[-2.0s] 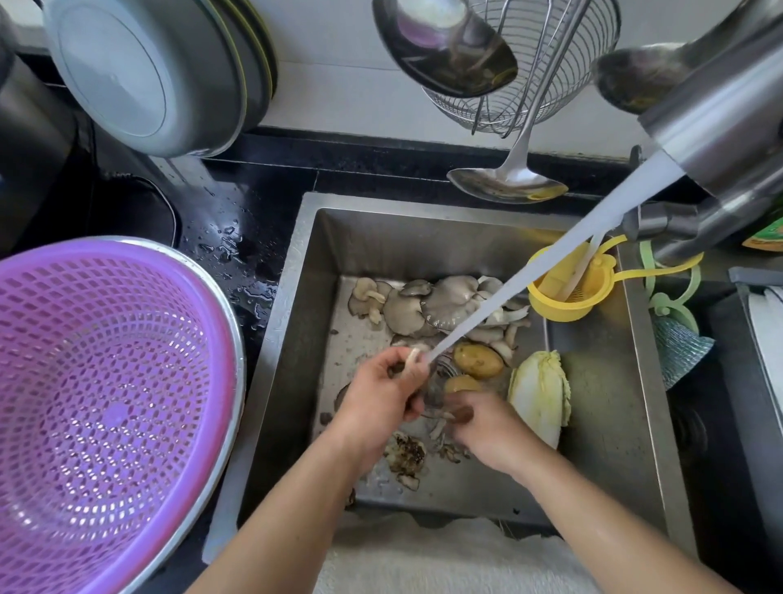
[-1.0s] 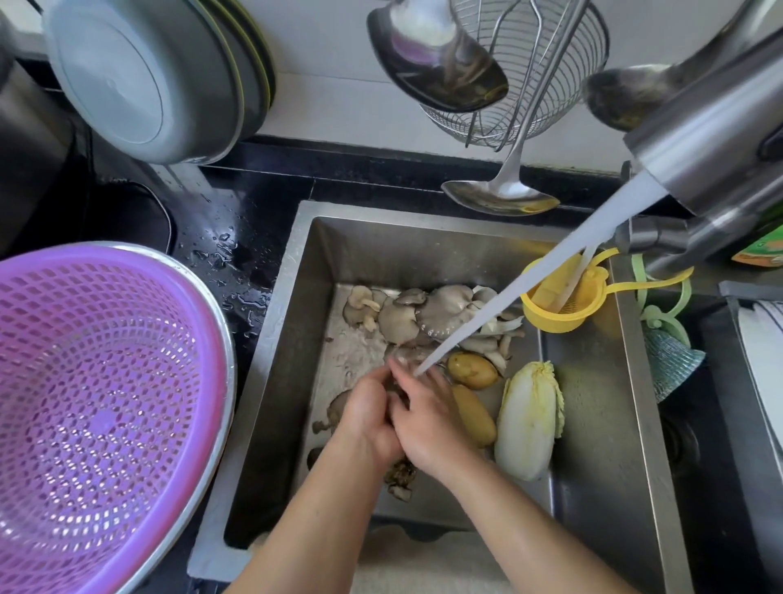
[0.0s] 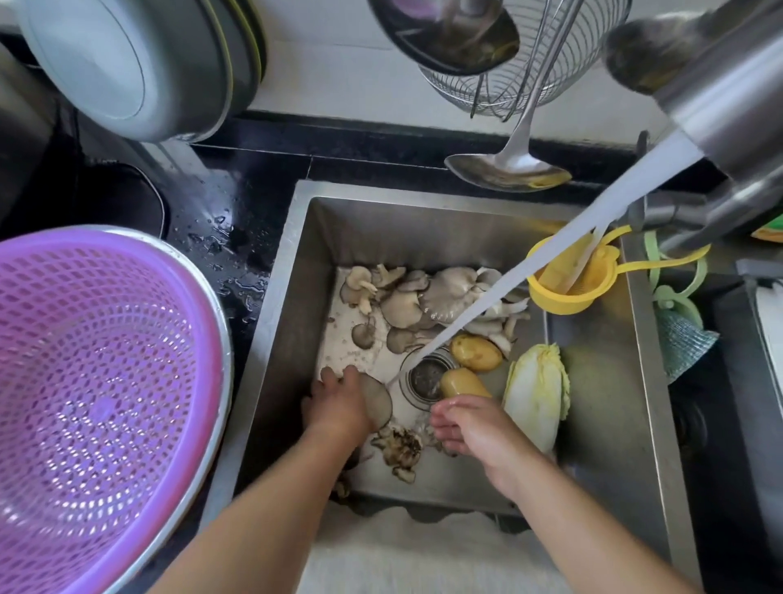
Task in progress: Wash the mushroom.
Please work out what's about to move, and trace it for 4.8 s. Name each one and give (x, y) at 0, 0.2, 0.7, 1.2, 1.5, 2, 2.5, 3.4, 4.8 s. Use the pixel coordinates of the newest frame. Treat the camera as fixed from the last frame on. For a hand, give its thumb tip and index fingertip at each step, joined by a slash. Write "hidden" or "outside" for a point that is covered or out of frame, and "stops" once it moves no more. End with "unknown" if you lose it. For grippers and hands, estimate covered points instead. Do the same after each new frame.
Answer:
large round oyster mushroom: (373, 399) (367, 391) (403, 371) (412, 371) (417, 372) (397, 378) (417, 394) (400, 409) (402, 408)
left hand: (366, 413)/(351, 375) (353, 389)/(351, 368) (381, 372)/(391, 380) (406, 367)/(396, 364) (412, 385)/(420, 375) (392, 342)/(428, 370) (418, 365)/(437, 365) (412, 378)/(414, 368) (404, 378)/(414, 373)
right hand: (445, 414)/(431, 417) (451, 414)/(436, 416) (408, 371)/(408, 349) (412, 376)/(419, 362) (412, 378)/(422, 360) (409, 380)/(400, 376) (435, 334)/(438, 349) (416, 382)/(407, 385) (419, 384)/(417, 379)

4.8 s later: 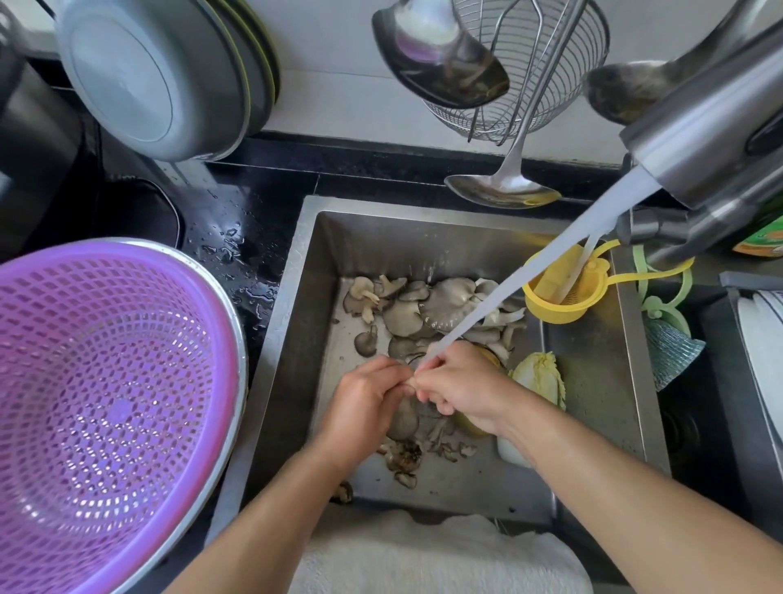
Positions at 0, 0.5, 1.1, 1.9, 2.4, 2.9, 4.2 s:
large round oyster mushroom: (405, 410) (443, 438) (450, 467) stops
small dark-capped oyster mushroom: hidden (360, 393) (358, 378) (385, 373) (395, 375) (403, 388) (402, 395)
left hand: (406, 383)/(415, 378) (354, 408)/(348, 386) (373, 389)/(357, 377) (407, 385)/(388, 368) (415, 398)/(403, 372) (410, 411)/(417, 403) (394, 357)/(425, 370)
right hand: (420, 389)/(418, 384) (463, 432)/(453, 425) (478, 406)/(473, 411) (417, 372)/(411, 385) (410, 408)/(434, 436) (412, 399)/(436, 424) (398, 402)/(390, 395)

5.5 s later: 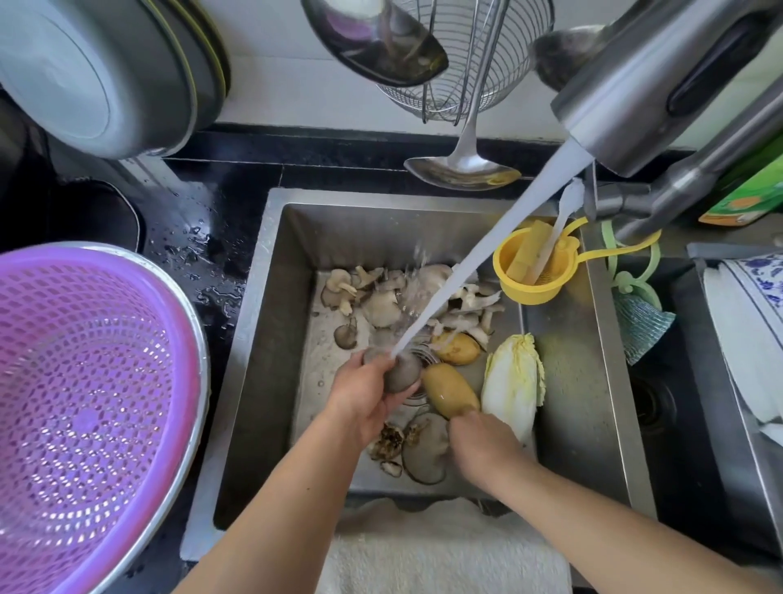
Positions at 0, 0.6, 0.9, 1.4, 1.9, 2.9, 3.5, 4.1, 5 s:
large round oyster mushroom: (427, 447) (430, 377) (373, 349) (394, 371) (366, 346) (389, 359) (429, 376) (214, 369) (69, 409)
small dark-capped oyster mushroom: (395, 370) (373, 391) (365, 397) (363, 359) (323, 378) (370, 371) (351, 381) (30, 386) outside
left hand: (394, 355)/(395, 351) (377, 375)/(374, 371) (356, 359)/(371, 367) (385, 362)/(386, 350) (323, 375)/(312, 363) (386, 364)/(398, 354) (357, 378)/(365, 379) outside (350, 364)/(366, 361)
right hand: (468, 439)/(459, 437) (445, 371)/(442, 368) (381, 368)/(379, 359) (404, 366)/(407, 358) (363, 338)/(371, 336) (406, 373)/(406, 353) (423, 386)/(431, 380) (147, 388)/(209, 346) (456, 361)/(449, 324)

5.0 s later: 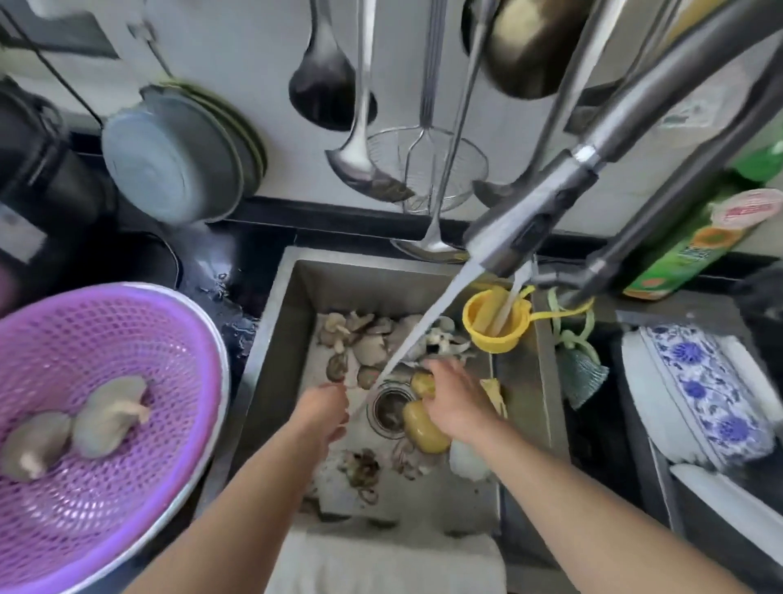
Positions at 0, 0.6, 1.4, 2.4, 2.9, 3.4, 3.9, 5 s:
broad grey oyster mushroom cluster: (409, 334) (405, 335) (379, 375) (356, 389) (411, 390) (369, 377) (442, 404) (141, 418)
fan-shaped oyster mushroom: hidden hidden (368, 426) (348, 414) (387, 380) (320, 372) (369, 373) (66, 418)
left hand: (338, 393)/(351, 392) (337, 414)/(341, 416) (337, 376)/(362, 383) (337, 402)/(338, 388) (394, 381)/(407, 378) (329, 374)/(334, 369) (369, 388)/(368, 373) (37, 436)/(1, 419)
right hand: (427, 396)/(423, 365) (418, 338)/(402, 317) (367, 384)/(362, 384) (362, 401)/(355, 364) (392, 404)/(402, 364) (357, 385)/(372, 374) (427, 407)/(435, 401) (224, 371)/(219, 364)

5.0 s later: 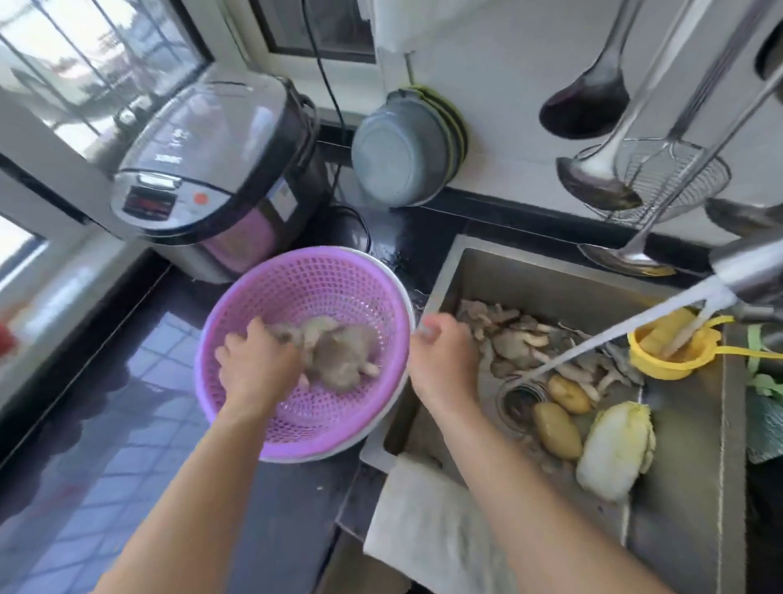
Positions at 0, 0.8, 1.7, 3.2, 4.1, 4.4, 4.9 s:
fan-shaped oyster mushroom: (288, 339) (274, 351) stops
long-stemmed grey oyster mushroom: hidden hidden (502, 392) (487, 382) (457, 385) (516, 384) (382, 361)
thick-stemmed pale oyster mushroom: hidden (582, 350) (531, 433) (520, 398) (506, 361) (607, 408) (499, 372)
left hand: (294, 347)/(270, 330) (476, 399)/(482, 393) (515, 392)/(520, 398) (505, 380)/(502, 381) (479, 385)/(486, 384) (540, 390)/(545, 388) (424, 369)/(435, 381)
right hand: (420, 333)/(414, 326) (539, 371)/(566, 338) (531, 399)/(531, 390) (533, 384)/(544, 369) (512, 345)/(511, 351) (601, 403)/(592, 402) (500, 386)/(511, 416)

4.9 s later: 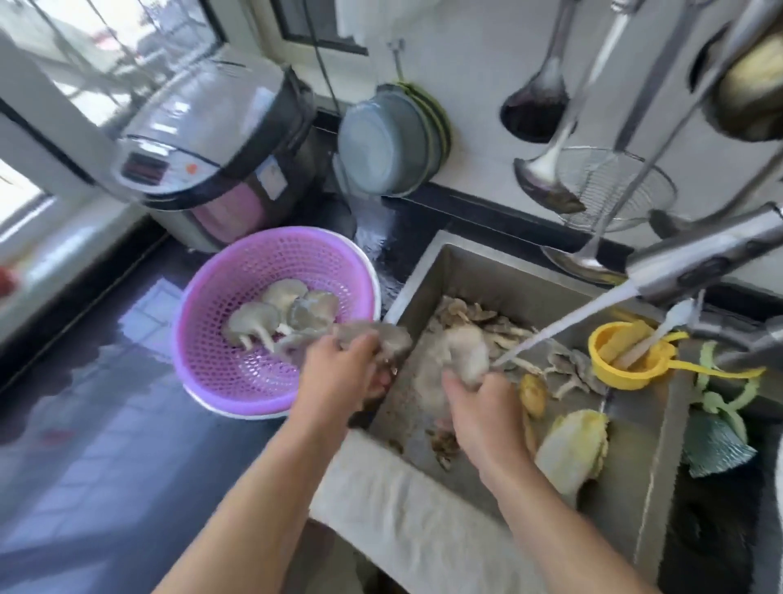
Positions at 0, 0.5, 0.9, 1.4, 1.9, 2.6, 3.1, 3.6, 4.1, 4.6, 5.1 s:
long-stemmed grey oyster mushroom: (349, 340) (249, 326) stops
thick-stemmed pale oyster mushroom: (455, 361) (306, 304) stops
handful of small oyster mushrooms: hidden (519, 366) (522, 361) (529, 366) (480, 390) (462, 370) (469, 395) (466, 395) (456, 397) (456, 396) (480, 387)
grey white-stemmed oyster mushrooms: (573, 369) (573, 369) (573, 369) (573, 369) (573, 369) (573, 369) (573, 369) (556, 367) (539, 386) stops
left hand: (373, 344)/(380, 356) (388, 349)/(406, 337) (437, 406)/(443, 404) (433, 402)/(443, 397) (471, 377)/(476, 378) (465, 373)/(465, 368) (464, 390)/(471, 397) (458, 392)/(464, 393) (451, 399)/(467, 402) (448, 402)/(435, 364) (475, 382)/(474, 383)
right hand: (441, 368)/(448, 397) (466, 422)/(456, 426) (521, 364)/(528, 360) (545, 356)/(547, 364) (491, 404)/(475, 409) (462, 376)/(451, 377) (551, 391)/(577, 381) (569, 378)/(571, 368) (555, 391)/(544, 387) (495, 408)/(495, 401) (533, 416)/(532, 423)

